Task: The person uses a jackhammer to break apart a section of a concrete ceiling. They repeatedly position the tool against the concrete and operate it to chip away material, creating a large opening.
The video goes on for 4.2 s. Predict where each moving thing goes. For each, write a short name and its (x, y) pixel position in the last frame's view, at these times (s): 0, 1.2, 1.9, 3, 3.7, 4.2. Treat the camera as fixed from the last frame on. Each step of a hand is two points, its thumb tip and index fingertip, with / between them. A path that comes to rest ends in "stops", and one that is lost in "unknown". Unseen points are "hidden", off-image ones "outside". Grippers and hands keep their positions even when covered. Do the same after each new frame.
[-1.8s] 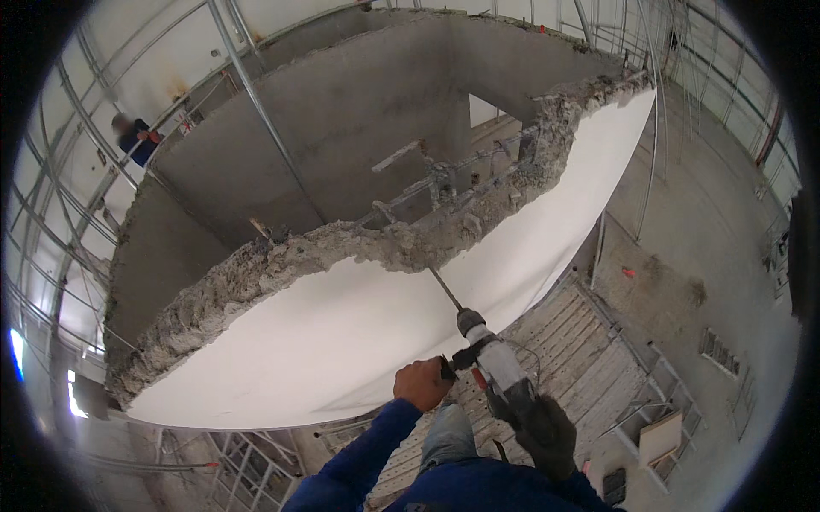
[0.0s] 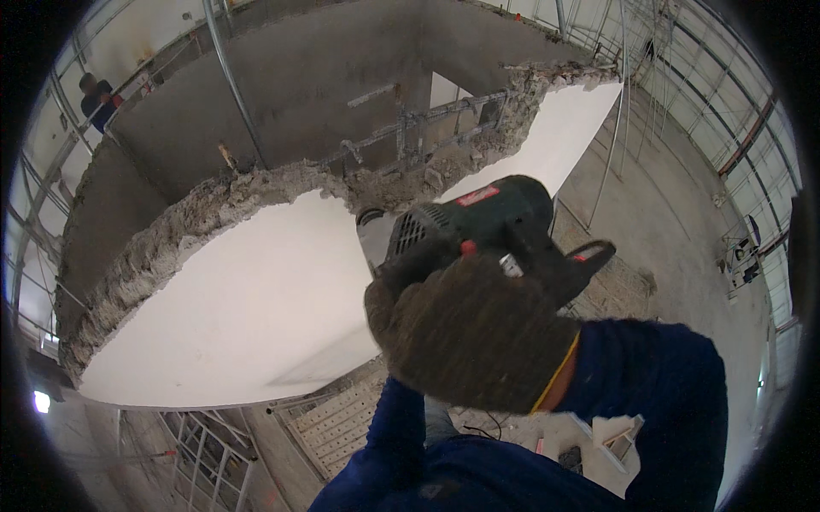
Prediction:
green and silver electric jackhammer: (455, 230) (420, 254) (442, 334) (395, 333) (402, 326) (415, 353)
left hand: (428, 281)/(426, 274) (403, 310)/(407, 298) (380, 331)/(362, 319) (334, 312)/(325, 302) (353, 324)/(341, 311) (355, 349)/(353, 339)
right hand: (418, 309)/(406, 274) (380, 309)/(375, 277) (466, 388)/(478, 354) (415, 393)/(434, 354) (427, 358)/(424, 343) (435, 406)/(448, 373)

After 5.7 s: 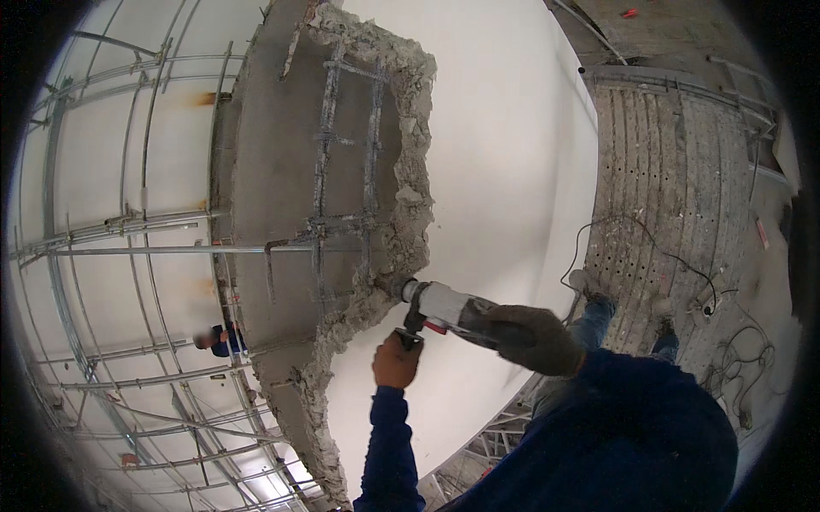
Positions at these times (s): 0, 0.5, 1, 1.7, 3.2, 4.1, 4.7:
green and silver electric jackhammer: (459, 314) (538, 318) (498, 374) (273, 284) (235, 239) (244, 223) (491, 135)
left hand: (423, 341)/(411, 338) (502, 362)/(494, 362) (504, 390)/(500, 372) (384, 334)/(397, 330) (301, 319)/(323, 296) (317, 307)/(333, 291) (498, 262)/(501, 262)
right hand: (505, 352)/(492, 313) (592, 368)/(586, 323) (594, 502)/(510, 502) (212, 321)/(187, 297) (184, 214)/(186, 206) (192, 177)/(193, 167) (572, 97)/(520, 51)

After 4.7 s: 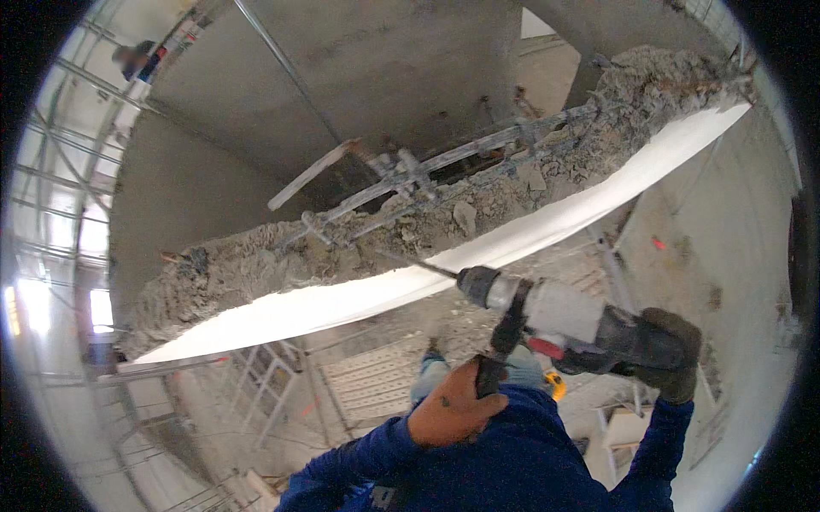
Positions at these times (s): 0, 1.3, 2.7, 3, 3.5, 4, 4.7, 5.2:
green and silver electric jackhammer: (583, 324) (458, 324) (541, 296) (520, 293) (473, 306) (465, 312) (509, 303) (524, 301)
left hand: (508, 397)/(497, 382) (391, 359)/(375, 352) (483, 353)/(467, 343) (459, 345)/(443, 341) (425, 349)/(413, 348) (418, 346)/(408, 343) (450, 350)/(428, 339) (460, 352)/(445, 340)
right hand: (622, 369)/(645, 320) (508, 371)/(500, 333) (606, 337)/(596, 289) (587, 322)/(578, 273) (540, 353)/(536, 300) (529, 358)/(526, 313) (585, 335)/(572, 283) (578, 344)/(573, 311)

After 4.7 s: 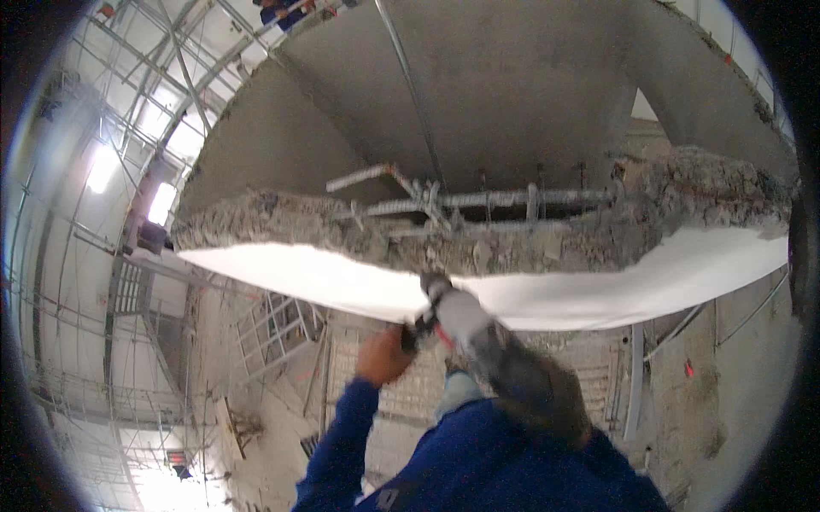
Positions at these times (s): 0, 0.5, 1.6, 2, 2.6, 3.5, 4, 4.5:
green and silver electric jackhammer: (477, 333) (496, 342) (453, 333) (451, 329) (448, 311) (489, 298) (484, 314) (457, 300)
left hand: (421, 351)/(410, 335) (430, 358)/(424, 344) (399, 330)/(393, 324) (394, 326)/(387, 321) (395, 310)/(388, 303) (412, 295)/(409, 285) (420, 336)/(412, 319) (399, 324)/(390, 309)
right hand: (514, 383)/(526, 336) (519, 398)/(528, 367) (465, 386)/(485, 352) (459, 381)/(477, 353) (456, 365)/(471, 339) (515, 345)/(507, 310) (518, 359)/(523, 326) (487, 340)/(497, 315)

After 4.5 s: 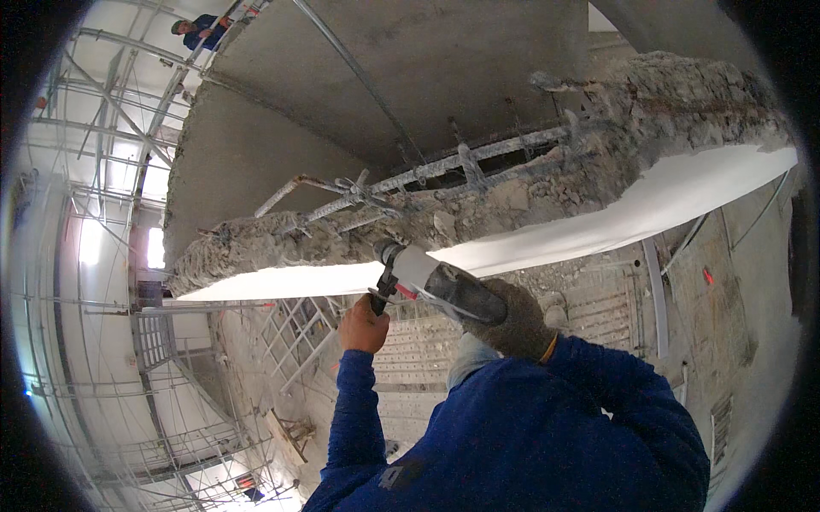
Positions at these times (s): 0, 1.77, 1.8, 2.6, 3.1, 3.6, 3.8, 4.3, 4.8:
green and silver electric jackhammer: (433, 280) (575, 315) (577, 304) (654, 299) (600, 285) (552, 298) (526, 265) (542, 272) (532, 272)
left hand: (385, 314)/(372, 302) (502, 337)/(494, 317) (502, 330)/(494, 311) (575, 337)/(561, 311) (546, 327)/(540, 306) (501, 307)/(498, 297) (481, 282)/(477, 273) (490, 289)/(484, 280) (472, 267)/(470, 257)
right hand: (467, 321)/(474, 290) (612, 388)/(620, 360) (610, 378)/(617, 351) (685, 383)/(705, 334) (642, 373)/(652, 317) (555, 374)/(569, 332) (527, 337)/(549, 300) (551, 343)/(567, 303) (539, 332)/(550, 309)

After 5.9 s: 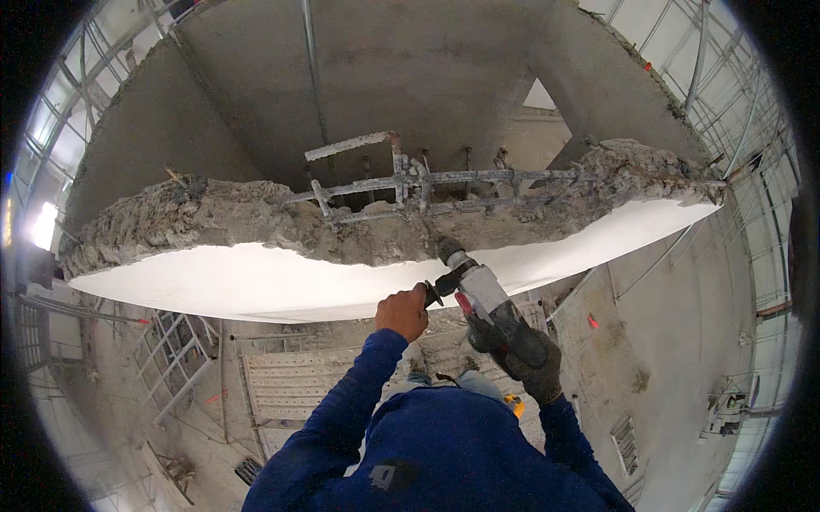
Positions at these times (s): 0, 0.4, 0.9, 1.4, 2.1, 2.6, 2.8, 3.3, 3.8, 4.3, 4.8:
green and silver electric jackhammer: (491, 307) (521, 342) (522, 343) (511, 327) (490, 315) (475, 304) (469, 308) (456, 312) (419, 277) (437, 286) (437, 286)
left hand: (418, 308)/(417, 295) (447, 357)/(444, 336) (458, 374)/(449, 354) (452, 357)/(443, 345) (431, 341)/(417, 338) (426, 333)/(416, 324) (410, 334)/(400, 328) (390, 332)/(380, 321) (361, 297)/(354, 297) (373, 304)/(366, 296) (382, 300)/(376, 299)
right hand: (508, 357)/(516, 336) (539, 393)/(546, 379) (557, 402)/(569, 367) (559, 372)/(562, 344) (532, 360)/(537, 330) (516, 341)/(516, 320) (506, 347)/(511, 325) (490, 359)/(496, 333) (462, 323)/(470, 282) (479, 341)/(481, 303) (472, 346)/(474, 306)

